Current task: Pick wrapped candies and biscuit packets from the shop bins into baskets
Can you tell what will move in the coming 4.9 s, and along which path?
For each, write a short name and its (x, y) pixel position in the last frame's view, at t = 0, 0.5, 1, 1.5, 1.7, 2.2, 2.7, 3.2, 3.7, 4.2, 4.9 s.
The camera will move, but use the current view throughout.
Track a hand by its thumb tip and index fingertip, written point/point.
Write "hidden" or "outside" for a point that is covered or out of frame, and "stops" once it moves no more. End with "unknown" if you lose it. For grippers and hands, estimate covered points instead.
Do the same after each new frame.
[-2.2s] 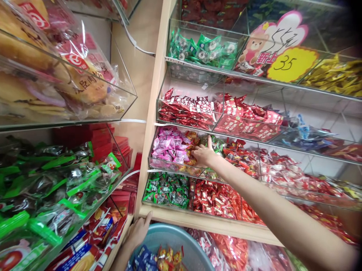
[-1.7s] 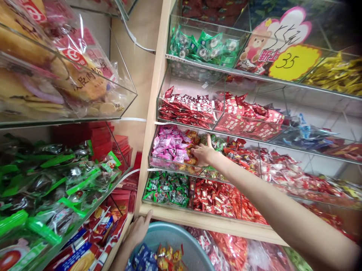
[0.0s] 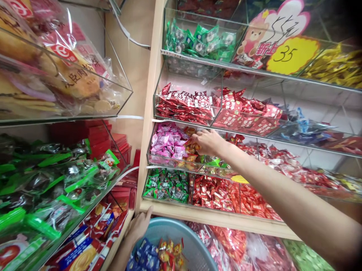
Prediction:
blue plastic basket: (170, 250) (168, 266) (170, 263) (171, 254) (171, 252) (171, 250) (171, 250) (171, 249) (170, 247) (173, 259) (170, 266)
handful of gold-wrapped candies: (193, 146) (179, 242) (180, 251) hidden hidden hidden hidden hidden hidden hidden hidden
handful of gold-wrapped candies: hidden hidden hidden hidden hidden hidden hidden (189, 155) (189, 154) (196, 155) (176, 241)
right hand: (199, 151)/(194, 140) (182, 255)/(176, 234) (184, 248)/(184, 234) (195, 187)/(192, 174) (193, 157)/(191, 148) (192, 168)/(189, 156) (191, 168)/(189, 156) (189, 168)/(189, 157) (189, 169)/(189, 156) (199, 165)/(197, 156) (178, 249)/(175, 233)

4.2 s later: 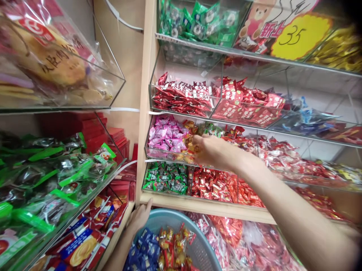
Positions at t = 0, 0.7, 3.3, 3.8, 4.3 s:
blue plastic basket: (173, 245) (170, 252) (168, 236) (168, 229) (166, 226)
handful of gold-wrapped candies: (193, 148) (175, 229) hidden hidden hidden
right hand: (197, 157)/(194, 149) (177, 237)/(174, 222) unknown

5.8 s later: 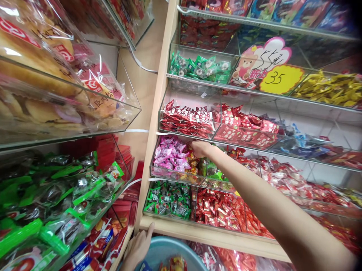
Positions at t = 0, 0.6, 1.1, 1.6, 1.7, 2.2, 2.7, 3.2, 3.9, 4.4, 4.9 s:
blue plastic basket: (168, 259) (166, 260) (168, 258) (167, 260) (167, 260) (169, 269) outside outside outside outside outside
handful of gold-wrapped candies: hidden hidden hidden hidden (192, 150) (192, 151) (193, 151) (199, 167) (172, 265) outside outside
right hand: (194, 155)/(189, 147) (191, 161)/(190, 149) (191, 161)/(190, 148) (193, 150)/(193, 150) (196, 150)/(196, 149) (196, 152)/(199, 154) (199, 152)/(200, 153) (203, 174)/(203, 179) (179, 253)/(175, 256) outside outside/(196, 262)

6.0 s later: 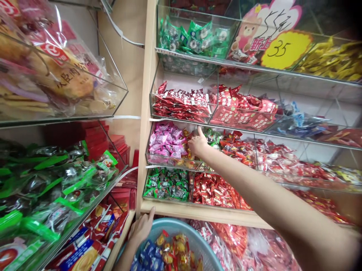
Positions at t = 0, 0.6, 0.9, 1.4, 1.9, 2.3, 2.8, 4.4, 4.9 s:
blue plastic basket: (173, 250) (172, 249) (172, 247) (173, 247) (173, 253) (177, 268) (173, 258) (172, 251) (172, 250)
handful of gold-wrapped candies: hidden hidden (187, 138) (190, 141) (200, 152) (187, 240) (181, 243) hidden hidden
left hand: (153, 211)/(151, 223) (153, 210)/(151, 223) (153, 212)/(152, 224) (153, 212)/(151, 222) (153, 211)/(152, 216) (154, 209)/(152, 223) (154, 210)/(153, 224) (153, 210)/(151, 224) (153, 211)/(152, 219)
right hand: (187, 147)/(189, 147) (187, 144)/(186, 139) (188, 145)/(185, 143) (191, 146)/(192, 151) (202, 154)/(199, 157) (190, 241)/(186, 237) (184, 222)/(178, 212) (189, 159)/(187, 153) (189, 158)/(188, 152)

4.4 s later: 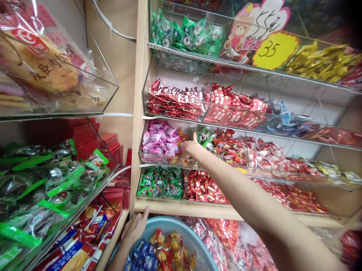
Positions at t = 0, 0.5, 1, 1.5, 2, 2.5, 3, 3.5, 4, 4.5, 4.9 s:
blue plastic basket: (167, 249) (167, 248) (167, 247) (165, 246) (166, 246) (166, 246) (168, 267) (167, 268) (165, 270) outside outside
gold candy in red-edged wrapper: hidden hidden hidden (183, 152) (184, 152) (187, 144) (180, 187) (173, 227) (178, 240) (181, 237) (182, 235)
right hand: (183, 158)/(181, 152) (183, 157)/(182, 151) (182, 158)/(181, 153) (185, 159)/(186, 152) (188, 156)/(188, 149) (187, 149)/(187, 140) unknown

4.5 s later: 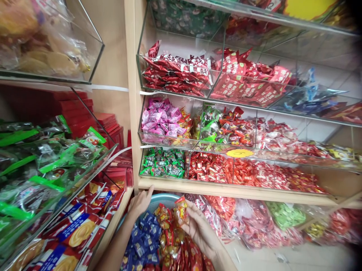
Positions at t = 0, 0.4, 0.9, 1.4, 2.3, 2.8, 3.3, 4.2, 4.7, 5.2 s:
blue plastic basket: (165, 237) (164, 237) (165, 238) (167, 239) (168, 225) (166, 219) (167, 213) (165, 205) stops
left hand: (152, 188)/(150, 200) (153, 189)/(149, 201) (153, 188)/(149, 200) (153, 188)/(150, 199) (153, 188)/(150, 201) (152, 189)/(150, 197) (151, 191)/(150, 194) (148, 194)/(151, 188) stops
right hand: (189, 209)/(184, 200) (190, 209)/(189, 195) (190, 204)/(187, 204) (185, 206)/(182, 214) (189, 180)/(186, 174) (191, 130)/(188, 131) (186, 119)/(183, 114) (183, 129)/(177, 112) (187, 130)/(177, 115) (186, 117)/(181, 112)

